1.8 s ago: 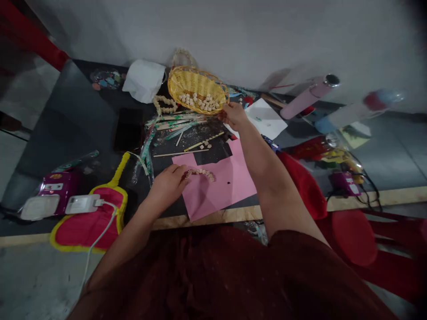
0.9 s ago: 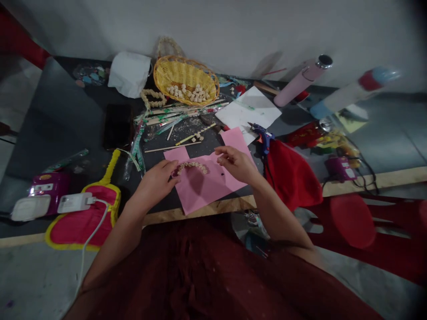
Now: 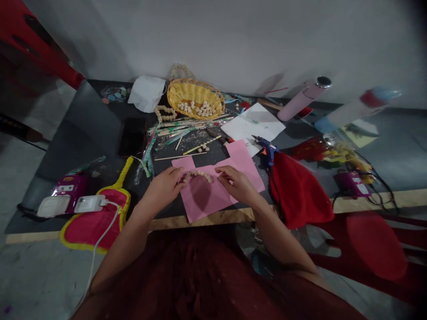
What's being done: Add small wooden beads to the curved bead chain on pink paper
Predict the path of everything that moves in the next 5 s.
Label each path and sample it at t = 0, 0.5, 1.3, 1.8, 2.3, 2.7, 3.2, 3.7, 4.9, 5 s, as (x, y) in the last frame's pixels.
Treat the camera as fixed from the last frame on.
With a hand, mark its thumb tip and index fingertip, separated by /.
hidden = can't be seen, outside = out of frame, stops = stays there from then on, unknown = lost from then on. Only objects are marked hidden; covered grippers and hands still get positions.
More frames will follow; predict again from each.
right hand: (219, 177)/(213, 172) (214, 177)/(210, 174) (205, 174)/(201, 169) (204, 170)/(198, 166) (203, 171)/(199, 166) (203, 171)/(198, 167) (205, 172)/(200, 168) (213, 181)/(208, 176) (198, 173)/(195, 166) (199, 172)/(196, 166)

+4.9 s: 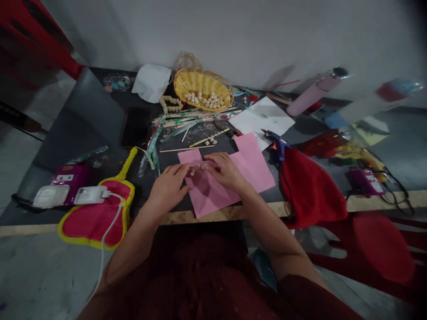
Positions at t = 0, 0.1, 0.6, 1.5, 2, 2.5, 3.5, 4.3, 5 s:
left hand: (188, 183)/(189, 165) (188, 182)/(190, 165) (200, 165)/(198, 147) (200, 172)/(201, 162) (200, 171)/(199, 164) (190, 186)/(191, 173) (195, 198)/(194, 184) (195, 198)/(197, 179) (192, 190)/(193, 174)
right hand: (205, 166)/(202, 159) (206, 166)/(203, 159) (213, 161)/(205, 160) (226, 170)/(220, 161) (228, 168)/(222, 161) (225, 169)/(222, 160) (200, 171)/(198, 166) (200, 169)/(197, 167) (214, 177)/(210, 168)

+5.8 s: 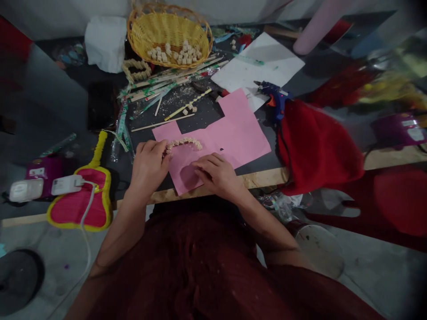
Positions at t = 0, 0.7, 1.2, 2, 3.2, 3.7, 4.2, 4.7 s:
left hand: (170, 153)/(171, 143) (170, 154)/(172, 147) (172, 154)/(172, 148) (170, 156)/(169, 146) (169, 156)/(169, 156) (176, 151)/(173, 146) (172, 148)/(172, 146) (170, 159)/(164, 149)

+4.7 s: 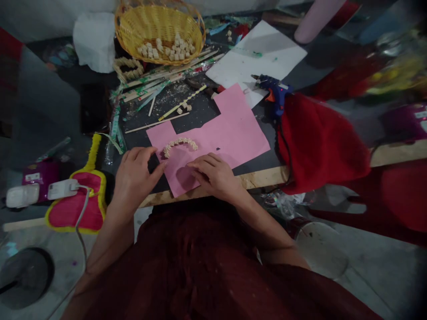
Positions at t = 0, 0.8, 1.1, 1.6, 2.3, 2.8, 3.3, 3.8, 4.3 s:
left hand: (164, 161)/(158, 151) (170, 181)/(168, 168) (167, 176)/(167, 167) (161, 178)/(167, 168) (159, 158)/(163, 153) (162, 144)/(166, 146) (163, 146)/(168, 146) (166, 147)/(170, 146) (170, 148)/(172, 146)
right hand: (192, 171)/(186, 168) (196, 170)/(191, 167) (195, 161)/(190, 158) (159, 154)/(160, 152) (184, 166)/(179, 164) (187, 159)/(181, 154) (182, 143)/(174, 140) stops

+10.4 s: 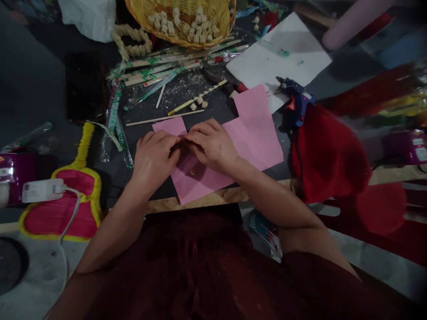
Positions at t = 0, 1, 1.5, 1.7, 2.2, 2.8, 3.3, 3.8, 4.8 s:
left hand: (176, 149)/(182, 144) (174, 150)/(178, 148) (175, 150)/(179, 144) (173, 154)/(174, 145) (166, 152)/(168, 148) (167, 152)/(172, 146) (171, 151)/(175, 151) (172, 153)/(174, 150) (180, 171)/(183, 169)

